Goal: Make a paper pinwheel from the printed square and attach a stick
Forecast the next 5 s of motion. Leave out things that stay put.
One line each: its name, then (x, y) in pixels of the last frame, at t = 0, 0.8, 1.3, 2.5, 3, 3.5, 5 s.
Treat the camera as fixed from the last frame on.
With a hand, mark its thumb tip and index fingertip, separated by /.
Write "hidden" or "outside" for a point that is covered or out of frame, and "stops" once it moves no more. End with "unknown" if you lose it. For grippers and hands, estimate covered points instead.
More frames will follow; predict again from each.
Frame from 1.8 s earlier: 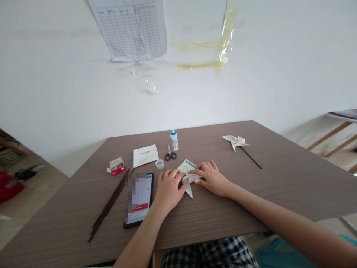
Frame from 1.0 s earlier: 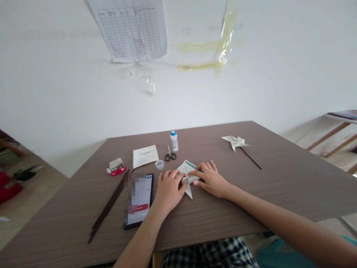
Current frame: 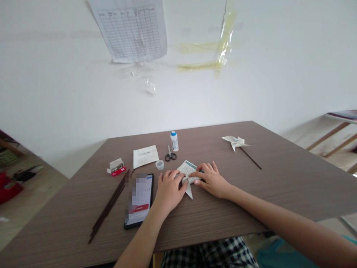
white glue bottle with blue top: (174, 141) (174, 141) (174, 141) (174, 141) (174, 141) (174, 141) (196, 154)
left hand: (183, 181)/(185, 177) (184, 181)/(186, 175) (180, 182)/(183, 171) (181, 183)/(181, 170) (181, 183)/(182, 173) stops
right hand: (192, 181)/(187, 176) (190, 183)/(186, 177) (193, 181)/(186, 171) (196, 182)/(191, 175) (193, 160)/(186, 154) (180, 150)/(171, 144) (190, 160)/(196, 161)

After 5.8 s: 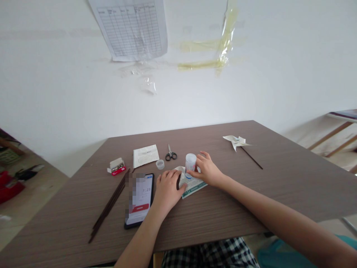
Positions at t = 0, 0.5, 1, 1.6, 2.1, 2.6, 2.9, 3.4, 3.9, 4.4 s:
white glue bottle with blue top: (190, 165) (199, 155) (199, 153) (187, 144) (175, 141) stops
left hand: (182, 184)/(182, 174) (182, 184)/(182, 173) (183, 183)/(183, 174) (177, 179)/(183, 173) (177, 180)/(182, 174) (178, 180)/(182, 174) (178, 180)/(182, 174) (178, 180)/(180, 174) (180, 179)/(181, 174) (180, 178)/(180, 174)
right hand: (185, 172)/(192, 172) (193, 159)/(195, 158) (202, 159)/(191, 150) (187, 148)/(181, 148) (177, 143)/(169, 142) (178, 146)/(168, 143) (182, 145)/(172, 143) (197, 172)/(191, 173) (192, 191)/(190, 184) (192, 189)/(191, 184)

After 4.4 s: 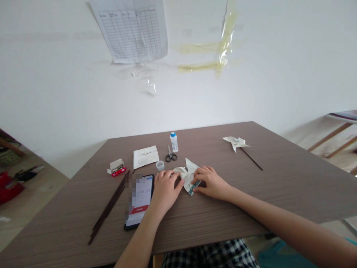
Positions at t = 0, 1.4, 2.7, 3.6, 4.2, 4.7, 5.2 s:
left hand: (180, 179)/(180, 175) (182, 180)/(184, 171) (186, 178)/(189, 176) (185, 179)/(189, 177) (184, 179)/(188, 177) (183, 178)/(188, 174) (177, 175)/(178, 169)
right hand: (192, 190)/(191, 185) (197, 175)/(193, 176) (195, 174)/(193, 177) (194, 181)/(190, 177) stops

